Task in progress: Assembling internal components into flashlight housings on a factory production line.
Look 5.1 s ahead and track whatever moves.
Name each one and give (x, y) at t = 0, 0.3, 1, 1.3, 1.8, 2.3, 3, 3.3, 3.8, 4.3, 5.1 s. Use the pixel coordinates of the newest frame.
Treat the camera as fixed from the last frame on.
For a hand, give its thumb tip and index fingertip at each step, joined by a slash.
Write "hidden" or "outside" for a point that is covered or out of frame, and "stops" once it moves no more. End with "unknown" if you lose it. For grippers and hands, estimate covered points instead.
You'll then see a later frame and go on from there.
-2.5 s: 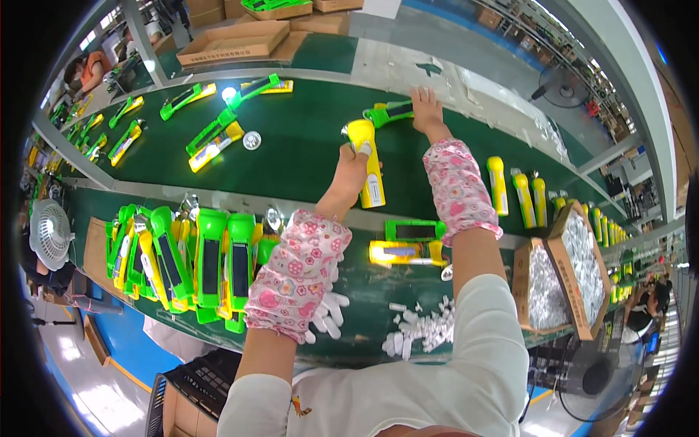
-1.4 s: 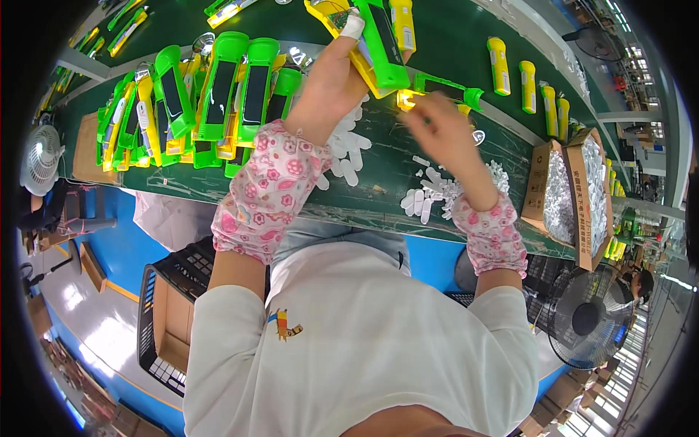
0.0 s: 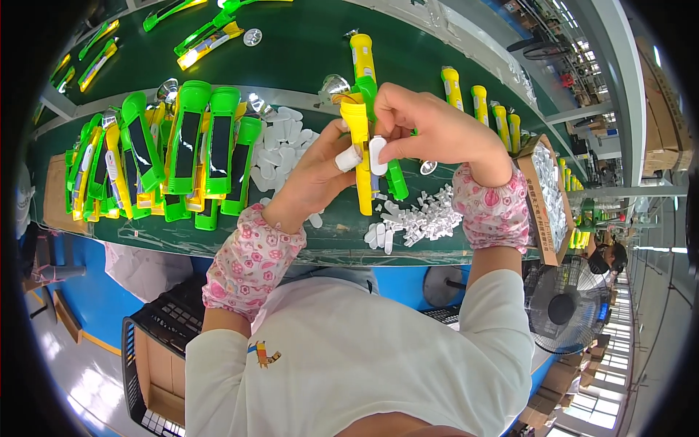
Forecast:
yellow and green flashlight: (363, 151) (366, 147) (337, 127) (322, 126) (362, 125) (346, 131) (371, 150) (368, 151) (378, 76) (367, 69) (367, 69)
yellow and green flashlight: (402, 131) (402, 131) (402, 131) (402, 131) (402, 131) (402, 131) (402, 131) (402, 131) (402, 131) (402, 143) (311, 126)
left hand: (359, 144)/(365, 124) (358, 150)/(356, 127) (322, 112)/(332, 107) (321, 118)/(327, 107) (318, 108)/(332, 107) (303, 111)/(314, 114) (356, 156)/(354, 128) (359, 159)/(350, 126) (357, 64)/(356, 62) (392, 90)/(375, 93) (289, 116)/(317, 120)
right hand: (383, 155)/(391, 123) (367, 158)/(374, 127) (372, 152)/(369, 126) (353, 159)/(357, 125) (343, 178)/(343, 141) (397, 203)/(395, 191) (374, 154)/(375, 145) (367, 148)/(378, 139) (398, 151)/(418, 104) (410, 153)/(407, 129) (325, 167)/(327, 155)

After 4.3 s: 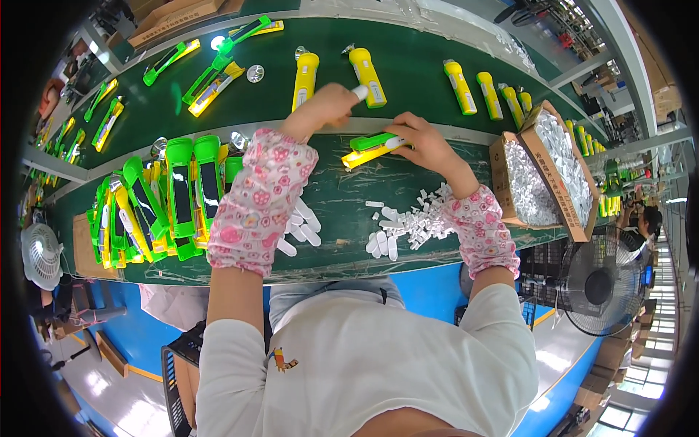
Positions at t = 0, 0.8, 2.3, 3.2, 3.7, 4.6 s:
yellow and green flashlight: (377, 147) (268, 161) (310, 171) (296, 165) (303, 163) (300, 159)
white oval plastic piece: hidden hidden (338, 170) (321, 163) hidden hidden
left hand: (363, 94)/(351, 101) (258, 151)/(288, 147) (317, 147)/(328, 140) (310, 157)/(309, 133) (308, 142)/(318, 132) (305, 144)/(319, 137)
right hand: (397, 152)/(386, 130) (314, 186)/(313, 175) (344, 175)/(344, 164) (331, 168)/(327, 143) (343, 171)/(346, 140) (337, 187)/(336, 147)

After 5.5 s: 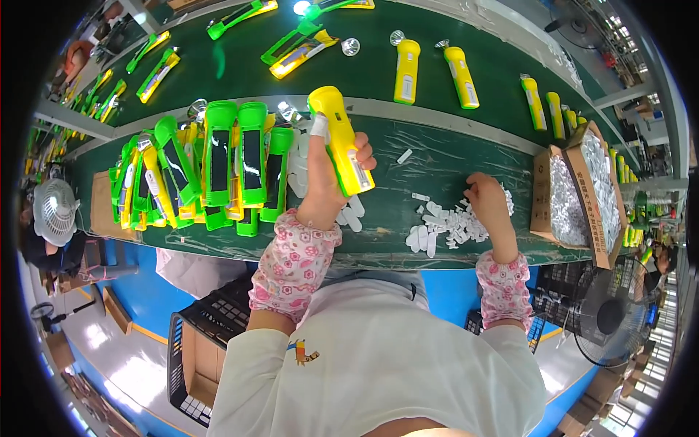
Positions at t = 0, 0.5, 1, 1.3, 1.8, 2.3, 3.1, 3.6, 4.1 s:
yellow and green flashlight: (406, 71) (406, 71) (406, 71) (406, 71) (406, 71) (418, 58) (437, 75) stops
yellow and green flashlight: (342, 141) (395, 160) (396, 157) (396, 151) (504, 90) (517, 99) stops
yellow and green flashlight: (299, 49) (299, 49) (299, 49) (299, 49) (315, 39) (334, 49) (343, 126) (331, 111) (410, 136)
left hand: (323, 116)/(351, 123) (388, 149)/(393, 132) (397, 166)/(386, 133) (398, 134)/(404, 128) (319, 71)/(280, 38) (327, 69)/(306, 40) (333, 122)/(323, 126) (302, 105)/(337, 102) (374, 118)/(404, 115)
right hand: (468, 193)/(470, 183) (416, 153)/(415, 145) (403, 154)/(423, 123) (401, 174)/(417, 127) (499, 98)/(508, 92) (388, 81)/(401, 53) (377, 116)/(374, 78) (353, 141)/(355, 135) (447, 138)/(444, 118)

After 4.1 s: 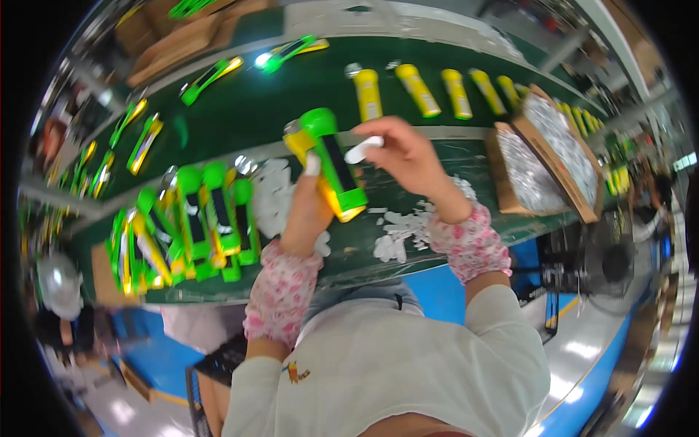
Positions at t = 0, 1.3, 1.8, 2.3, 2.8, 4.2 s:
yellow and green flashlight: (330, 164) (325, 157) (355, 162) (341, 163) (289, 176) (344, 189)
left hand: (304, 158)/(331, 146) (311, 149)/(319, 140) (308, 155)/(337, 142) (301, 152)/(324, 148) (268, 161)/(287, 159) (354, 198)/(340, 173)
right hand: (364, 154)/(354, 138) (364, 170)/(357, 145) (356, 197)/(355, 158) (347, 204)/(340, 178) (382, 228)/(386, 216) (357, 182)/(360, 146)

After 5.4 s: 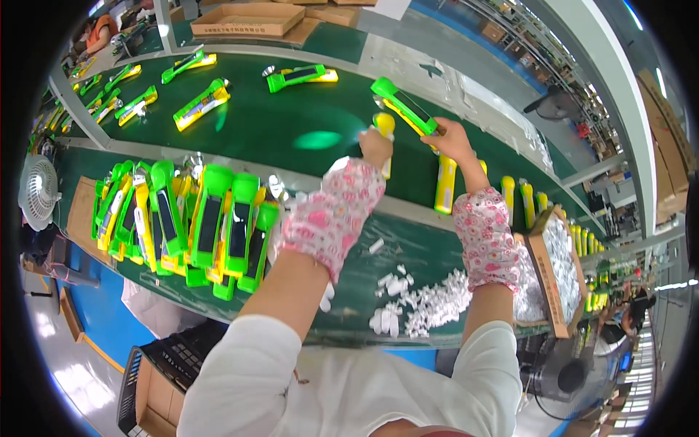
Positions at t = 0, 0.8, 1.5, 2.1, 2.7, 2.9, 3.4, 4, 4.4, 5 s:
yellow and green flashlight: (384, 144) (406, 163) stops
yellow and green flashlight: (406, 108) (382, 195) (325, 201) (357, 255) (363, 222) (375, 231) (368, 231) (328, 223) (352, 225) (369, 240)
white oval plastic piece: hidden hidden (368, 240) (360, 253) hidden hidden hidden hidden hidden hidden
left hand: (390, 139)/(377, 135) (374, 191)/(390, 192) (295, 175)/(334, 171) (345, 244)/(369, 211) (350, 201)/(368, 199) (357, 204)/(370, 202) (353, 205)/(376, 205) (327, 187)/(339, 203) (337, 200)/(358, 201) (373, 238)/(371, 217)
right hand: (423, 140)/(428, 128) (398, 229)/(417, 214) (369, 245)/(369, 239) (366, 255)/(359, 230) (386, 245)/(394, 214) (407, 251)/(404, 227) (383, 261)/(391, 230) (412, 265)/(411, 250) (410, 264)/(411, 260) (381, 233)/(386, 221)

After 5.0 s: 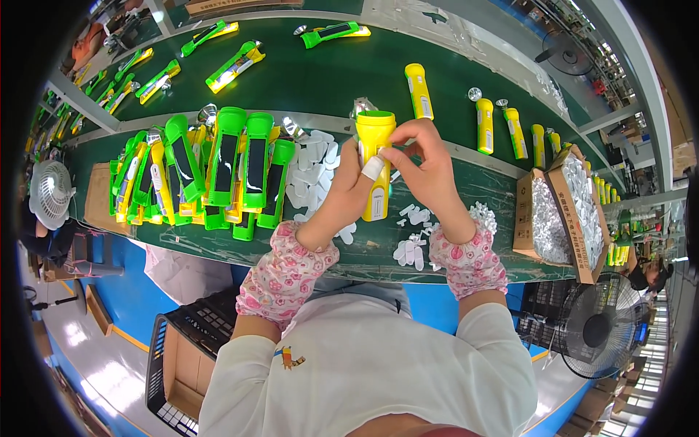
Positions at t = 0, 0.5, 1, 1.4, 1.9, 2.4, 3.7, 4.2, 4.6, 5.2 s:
yellow and green flashlight: (375, 164) (381, 86) (381, 90) (386, 89) (397, 89) stops
yellow and green flashlight: (334, 34) (334, 34) (343, 21) (357, 75) (322, 119) (318, 151) (423, 165) (379, 165) (360, 163) (361, 175)
left hand: (378, 162)/(374, 143) (379, 72)/(377, 75) (378, 83)/(371, 79) (354, 74)/(383, 67) (322, 97)/(346, 91) (338, 122)/(354, 117) (380, 145)/(399, 135) (369, 144)/(374, 134) (363, 146)/(372, 140) (346, 153)/(360, 157)
right hand: (386, 156)/(388, 142) (375, 39)/(376, 13) (372, 43)/(373, 23) (381, 102)/(406, 78) (351, 194)/(348, 182) (403, 182)/(400, 177) (419, 179)/(440, 139) (404, 172)/(404, 155) (383, 187)/(388, 152) (391, 225)/(393, 189)

